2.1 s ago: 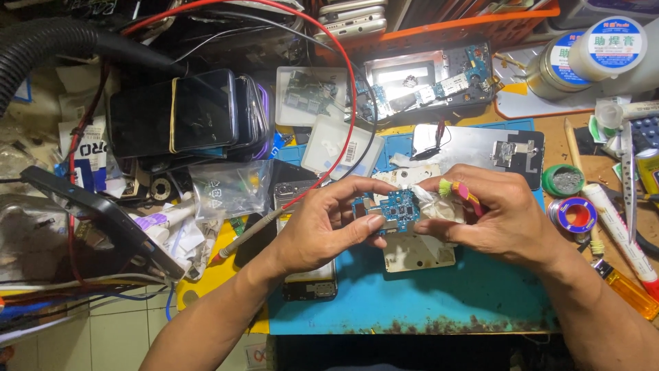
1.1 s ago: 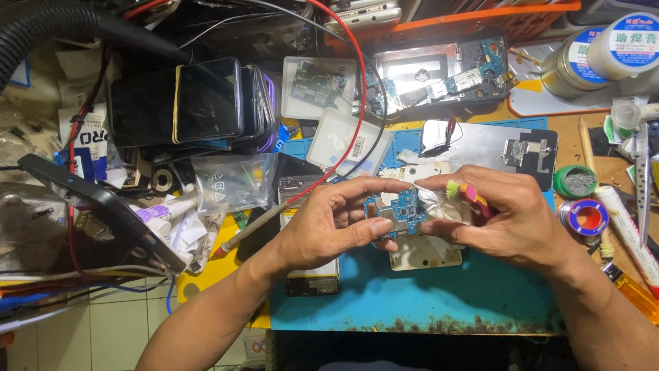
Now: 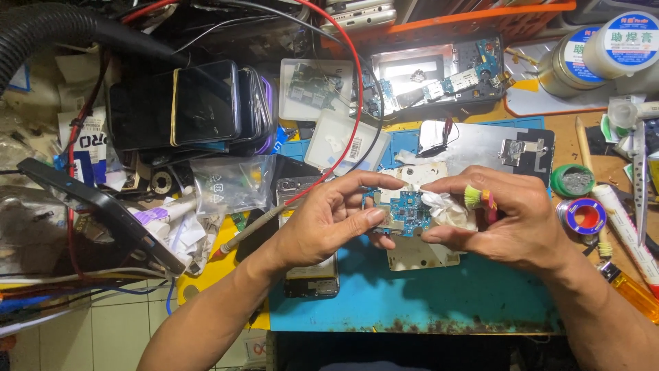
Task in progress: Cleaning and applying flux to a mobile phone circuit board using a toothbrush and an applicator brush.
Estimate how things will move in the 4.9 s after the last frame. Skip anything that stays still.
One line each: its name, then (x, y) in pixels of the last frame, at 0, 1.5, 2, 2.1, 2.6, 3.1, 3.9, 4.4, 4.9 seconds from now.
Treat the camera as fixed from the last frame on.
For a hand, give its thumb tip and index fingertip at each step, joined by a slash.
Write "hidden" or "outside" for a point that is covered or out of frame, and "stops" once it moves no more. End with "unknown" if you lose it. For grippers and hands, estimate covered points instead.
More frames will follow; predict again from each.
blue phone circuit board: (398, 212) (384, 209) (394, 206) (396, 207) (398, 226) (398, 221) (404, 233) (401, 237) (390, 242)
pink toothbrush: (490, 208) (445, 249) (470, 207) (471, 207) (483, 205) (484, 199) (475, 211) (470, 223) (500, 197)
crumpled white tissue: (449, 210) (409, 195) (441, 211) (442, 211) (438, 232) (449, 241) (459, 263) (452, 273) (455, 237)
left hand: (384, 215)/(401, 187) (384, 211)/(393, 195) (381, 211)/(395, 180) (384, 214)/(398, 183) (393, 232)/(393, 235) (386, 223)/(382, 214) (382, 220)/(383, 221) (382, 218)/(388, 217) (381, 216)/(395, 216)
right hand: (426, 238)/(432, 188) (408, 231)/(402, 206) (423, 225)/(419, 185) (424, 227)/(422, 186) (425, 217)/(434, 207) (433, 222)/(423, 205) (433, 232)/(431, 233) (422, 241)/(443, 247) (441, 208)/(445, 205)

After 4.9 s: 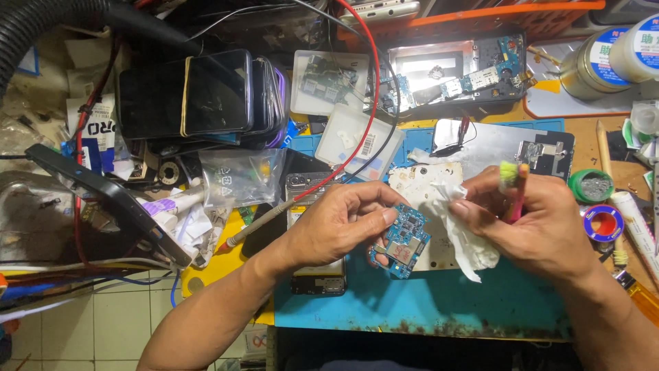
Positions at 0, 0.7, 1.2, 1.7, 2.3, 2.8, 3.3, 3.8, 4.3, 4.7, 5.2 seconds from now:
blue phone circuit board: (402, 241) (410, 226) (405, 235) (408, 235) (408, 237) (405, 228) stops
pink toothbrush: (518, 199) (495, 208) (488, 205) (481, 209) (479, 212) (488, 206) (472, 212) stops
crumpled white tissue: (468, 239) (467, 259) (471, 263) (466, 269) (461, 270) (469, 269) (457, 269) (458, 267) (457, 276) stops
left hand: (394, 215)/(407, 214) (400, 230)/(408, 206) (397, 231)/(416, 214) (400, 243)/(422, 222) (403, 248)/(421, 225) (400, 224)/(414, 206) (414, 215)/(414, 217) (422, 212)/(416, 215) (419, 217)/(411, 219) stops
right hand: (455, 208)/(459, 206) (438, 223)/(441, 232) (441, 223)/(431, 221) (439, 229)/(431, 232) (448, 233)/(436, 238) (437, 229)/(434, 239) (424, 233)/(435, 251) stops

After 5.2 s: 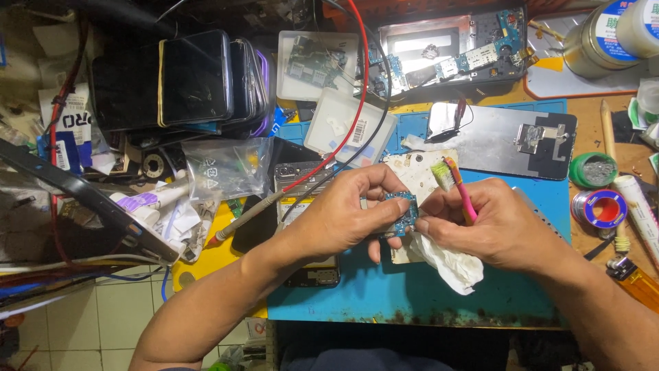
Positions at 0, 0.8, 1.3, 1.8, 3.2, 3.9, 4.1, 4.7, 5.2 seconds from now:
blue phone circuit board: (397, 215) (397, 218) (396, 217) (392, 205) (399, 221) (386, 201) (395, 211) (391, 213) (397, 211)
pink toothbrush: (465, 199) (462, 210) (462, 210) (501, 182) (463, 209) (502, 179) (499, 190) (476, 198) (501, 189)
crumpled white tissue: (452, 263) (446, 271) (445, 272) (462, 217) (429, 254) (440, 206) (440, 213) (430, 221) (449, 200)
left hand: (409, 205)/(404, 206) (412, 208)/(402, 212) (412, 208)/(400, 210) (401, 197)/(402, 188) (410, 227)/(410, 210) (405, 203)/(406, 186) (408, 212)/(414, 191) (407, 219)/(406, 197) (406, 217)/(408, 195)
right hand: (419, 224)/(431, 237) (421, 228)/(418, 236) (420, 226)/(418, 237) (463, 192)/(465, 182) (428, 208)/(475, 229) (444, 174)/(455, 176) (441, 196)/(435, 172) (421, 213)/(435, 203) (446, 198)/(448, 191)

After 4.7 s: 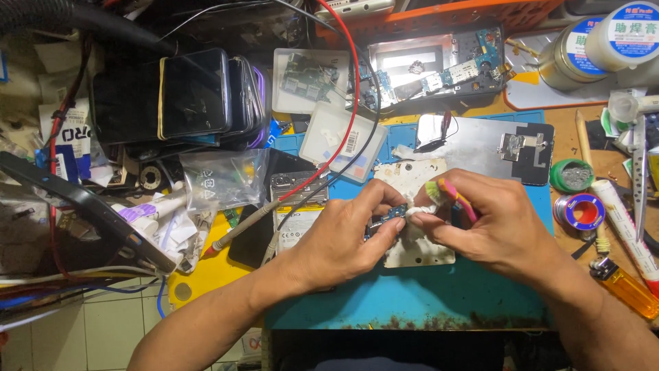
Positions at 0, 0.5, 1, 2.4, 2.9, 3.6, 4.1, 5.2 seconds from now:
blue phone circuit board: (385, 220) (391, 217) (392, 222) (388, 222) (400, 228) (410, 240) (407, 237) (404, 255)
pink toothbrush: (464, 204) (488, 195) (460, 208) (476, 203) (468, 204) (470, 202) (468, 202) (455, 216)
crumpled white tissue: (422, 227) (440, 206) (431, 221) (421, 242) (428, 243) (435, 240) (439, 241) (436, 251)
left hand: (401, 225)/(399, 204) (400, 223)/(400, 202) (404, 229)/(405, 210) (398, 224)/(399, 207) (404, 234)/(392, 220) (407, 240)/(401, 221) (400, 224)/(400, 220) (394, 233)/(391, 240)
right hand: (414, 219)/(427, 209) (437, 204)/(439, 197) (424, 214)/(458, 224) (425, 222)/(422, 216) (418, 218)/(418, 219) (423, 209)/(416, 208) (422, 210)/(420, 213) (413, 229)/(418, 231)

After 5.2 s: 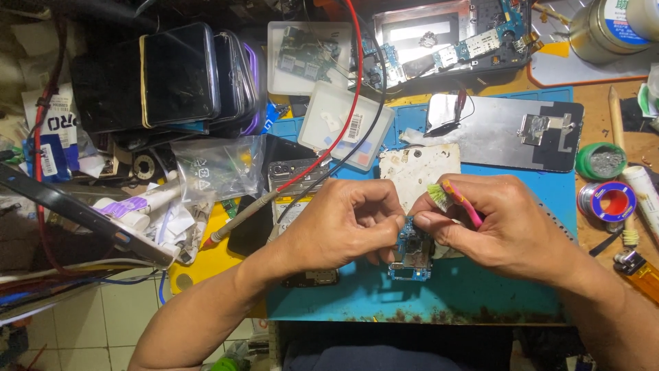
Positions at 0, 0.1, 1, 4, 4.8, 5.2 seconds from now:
blue phone circuit board: (411, 250) (411, 251) (387, 201) (411, 212) (399, 190) (390, 180)
pink toothbrush: (468, 209) (468, 209) (463, 155) (453, 157) stops
crumpled white tissue: (446, 246) (446, 246) (442, 221) stops
left hand: (400, 227)/(397, 235) (398, 228)/(397, 235) (392, 208)/(403, 183) (408, 215)/(424, 198) (398, 194)/(404, 180) (393, 182)/(398, 163)
right hand: (421, 222)/(426, 223) (420, 221)/(424, 222) (459, 170)/(456, 150) outside (437, 180)/(415, 162) (460, 197)/(446, 169)

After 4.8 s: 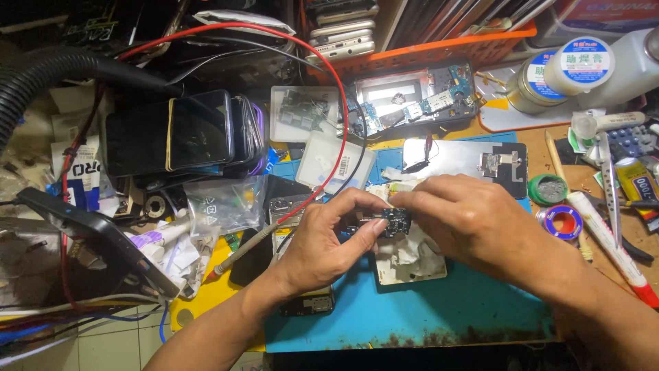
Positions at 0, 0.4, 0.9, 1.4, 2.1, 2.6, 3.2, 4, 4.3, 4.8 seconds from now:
crumpled white tissue: (414, 247) (414, 247) (449, 262) (446, 256) (449, 241) (453, 266) (453, 268) hidden hidden hidden
thin yellow applicator brush: hidden hidden (478, 258) (421, 218) hidden hidden hidden hidden hidden hidden
left hand: (382, 225)/(386, 213) (378, 216)/(382, 200) (378, 219)/(382, 199) (384, 223)/(384, 210) (382, 223)/(379, 213) stops
right hand: (414, 213)/(395, 198) (435, 227)/(421, 204) (453, 257)/(462, 247) (432, 222)/(428, 213) (417, 222)/(414, 211) (414, 217)/(413, 213) (413, 217)/(418, 217) (411, 215)/(420, 216) stops

